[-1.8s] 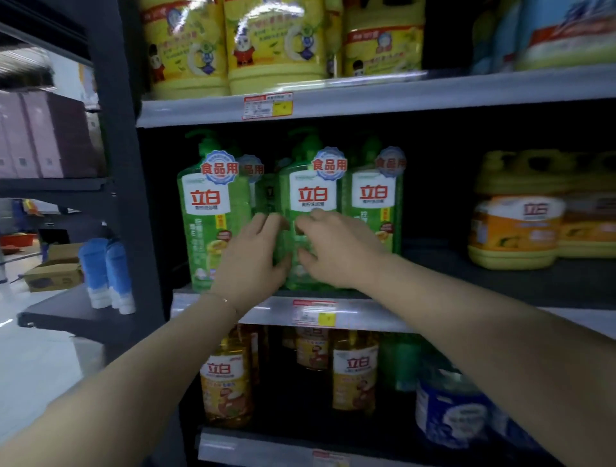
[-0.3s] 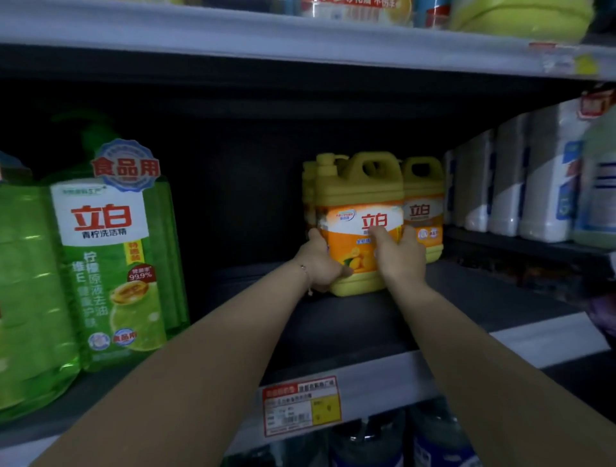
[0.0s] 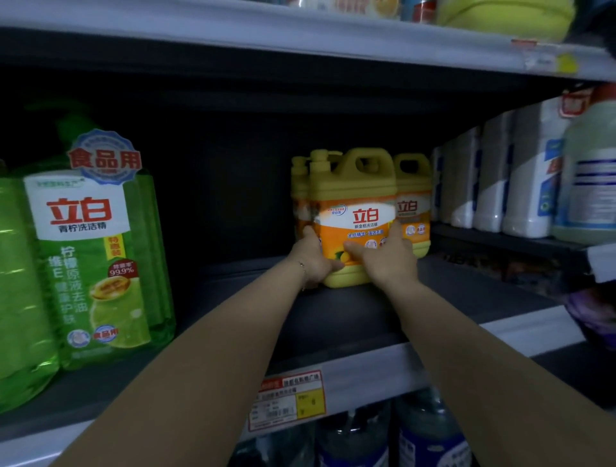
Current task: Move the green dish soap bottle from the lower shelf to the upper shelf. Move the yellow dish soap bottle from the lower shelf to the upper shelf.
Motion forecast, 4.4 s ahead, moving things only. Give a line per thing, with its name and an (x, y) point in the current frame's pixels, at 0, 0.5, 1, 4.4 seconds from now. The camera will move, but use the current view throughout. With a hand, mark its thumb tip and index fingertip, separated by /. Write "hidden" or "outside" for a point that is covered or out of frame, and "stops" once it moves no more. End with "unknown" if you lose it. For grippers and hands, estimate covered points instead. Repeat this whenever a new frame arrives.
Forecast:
green dish soap pump bottle: (201, 466) (201, 466) (201, 466) outside
left hand: (344, 262)/(320, 233) (225, 294)/(228, 264) (10, 342)/outside outside
right hand: (344, 236)/(388, 223) (247, 303)/(247, 291) outside/(2, 289) outside/(159, 459)

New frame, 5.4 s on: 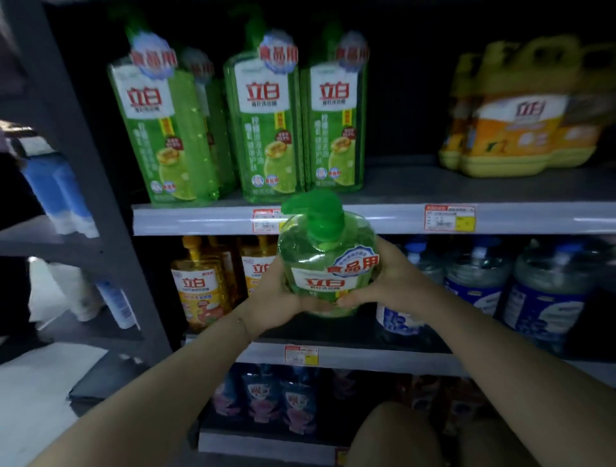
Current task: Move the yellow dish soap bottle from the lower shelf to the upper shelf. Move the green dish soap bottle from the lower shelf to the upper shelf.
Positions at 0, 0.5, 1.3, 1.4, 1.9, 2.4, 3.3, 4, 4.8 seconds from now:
green dish soap pump bottle: (327, 262) (366, 159) (353, 123) (363, 122) (433, 120) (415, 124) (373, 125) (371, 126) (396, 126)
left hand: (324, 311)/(317, 259) (364, 219)/(331, 136) (358, 147)/(334, 95) (364, 152)/(342, 96) (435, 152)/(412, 102) (409, 131)/(391, 92) (346, 153)/(344, 105) (346, 151)/(342, 111) (390, 152)/(351, 97)
right hand: (342, 306)/(336, 244) (388, 209)/(393, 133) (363, 137)/(373, 70) (374, 143)/(387, 75) (447, 141)/(456, 83) (425, 114)/(433, 95) (369, 142)/(391, 106) (368, 140)/(396, 110) (406, 155)/(402, 118)

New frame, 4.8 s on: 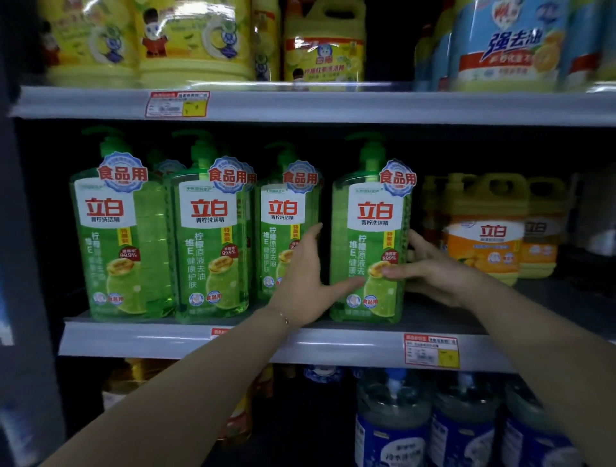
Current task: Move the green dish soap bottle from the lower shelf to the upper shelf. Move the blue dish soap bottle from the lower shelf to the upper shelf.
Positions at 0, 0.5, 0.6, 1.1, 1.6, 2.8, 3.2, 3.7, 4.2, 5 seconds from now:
green dish soap pump bottle: (372, 243) (284, 241) (282, 239) (279, 279) stops
yellow dish soap pump bottle: hidden hidden hidden hidden hidden (398, 380) (393, 373) (387, 403) (322, 426) (205, 413)
clear pump bottle with blue label: (393, 428) (393, 428) (393, 428) (393, 428) (385, 415) (314, 378) (313, 386) stops
left hand: (366, 277)/(326, 217) (283, 260)/(282, 215) (282, 261)/(281, 217) (317, 370)/(313, 348) outside/(366, 401) (331, 413)/(283, 386) (389, 421)/(363, 376) (392, 452)/(365, 409) outside/(291, 420) (205, 452)/(185, 427)
right hand: (382, 280)/(376, 236) (285, 273)/(296, 240) (282, 271)/(294, 240) (342, 366)/(355, 355) outside/(406, 439) (368, 410)/(421, 395) (380, 420)/(406, 384) (381, 438)/(397, 405) outside/(332, 420) (239, 442)/(243, 402)

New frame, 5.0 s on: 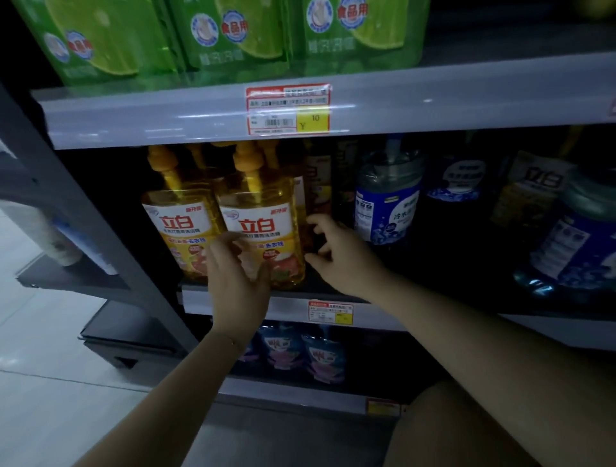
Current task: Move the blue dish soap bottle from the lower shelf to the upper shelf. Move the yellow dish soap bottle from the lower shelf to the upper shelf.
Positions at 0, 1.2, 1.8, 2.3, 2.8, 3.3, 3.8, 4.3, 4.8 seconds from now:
yellow dish soap pump bottle: (531, 188) (541, 183) (523, 189) (447, 233) (360, 231) (350, 229) (351, 228) (356, 221) (359, 208)
clear pump bottle with blue label: (388, 202) (388, 202) (388, 202) (388, 202) (402, 194) (395, 194) (407, 192) (445, 194) (446, 194)
left hand: (269, 261)/(241, 238) (523, 213)/(515, 196) (508, 236)/(480, 202) (458, 294)/(419, 234) (371, 274)/(334, 233) (357, 272)/(325, 234) (360, 270)/(326, 232) (364, 263)/(331, 224) (351, 250)/(328, 236)
right hand: (304, 252)/(303, 215) (503, 221)/(524, 210) (498, 224)/(516, 205) (440, 276)/(452, 209) (394, 234)/(409, 209) (377, 228)/(408, 188) (376, 215)/(437, 183) (445, 224)/(484, 212) (363, 238)/(383, 199)

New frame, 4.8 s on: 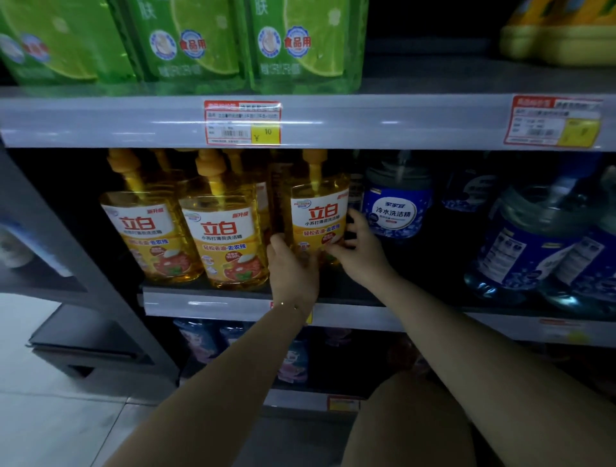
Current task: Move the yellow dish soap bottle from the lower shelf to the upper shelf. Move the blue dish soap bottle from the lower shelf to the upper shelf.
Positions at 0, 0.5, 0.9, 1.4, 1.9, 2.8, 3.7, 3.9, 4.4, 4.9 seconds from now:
yellow dish soap pump bottle: (318, 214) (323, 203) (317, 200) (304, 203) stops
clear pump bottle with blue label: (397, 202) (397, 202) (397, 202) (404, 195) (466, 199) (469, 204) stops
clear pump bottle with blue label: (525, 246) (525, 246) (525, 246) (525, 246) (525, 246) (515, 232) (534, 234) (552, 233) (565, 235) (569, 232)
clear pump bottle with blue label: (589, 262) (589, 262) (589, 262) (589, 262) (589, 262) (589, 262) outside outside outside outside
left hand: (311, 252)/(289, 239) (314, 229)/(301, 214) (329, 241)/(320, 236) (402, 212)/(377, 199) (429, 222)/(428, 209) (527, 273)/(489, 229) (538, 271)/(513, 228) (556, 271)/(530, 229) (565, 276)/(534, 226) (561, 277)/(523, 219)
right hand: (321, 241)/(341, 206) (331, 227)/(346, 214) (357, 233)/(358, 224) (408, 232)/(412, 210) (445, 229)/(440, 213) (529, 267)/(551, 256) (596, 263)/outside (615, 265)/outside outside outside

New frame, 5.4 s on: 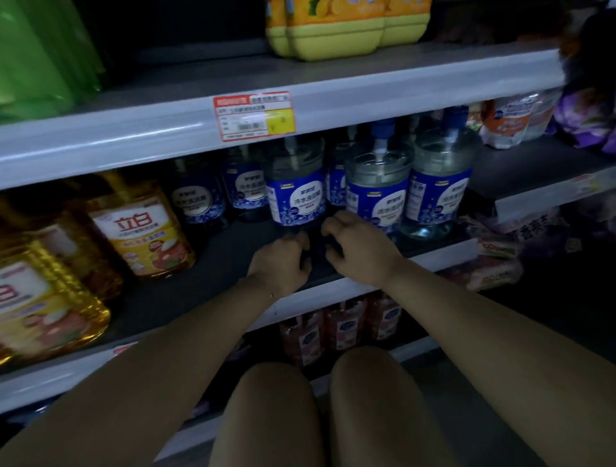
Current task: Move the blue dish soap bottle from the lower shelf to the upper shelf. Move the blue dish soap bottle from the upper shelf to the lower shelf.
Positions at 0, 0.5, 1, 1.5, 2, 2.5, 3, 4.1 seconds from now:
clear pump bottle with blue label: (194, 197) (194, 197) (194, 193) (192, 196) (186, 197) (183, 205) (239, 225) (304, 206)
left hand: (307, 259)/(305, 246) (214, 260)/(197, 231) (193, 258)/(178, 222) (187, 256)/(184, 233) (186, 260)/(185, 238) (195, 268)/(185, 243) (235, 270)/(202, 226) (298, 246)/(293, 220)
right hand: (330, 248)/(329, 234) (220, 235)/(220, 205) (187, 222)/(220, 199) (191, 225)/(217, 200) (174, 224)/(209, 203) (171, 229)/(196, 209) (248, 258)/(251, 214) (302, 224)/(330, 213)

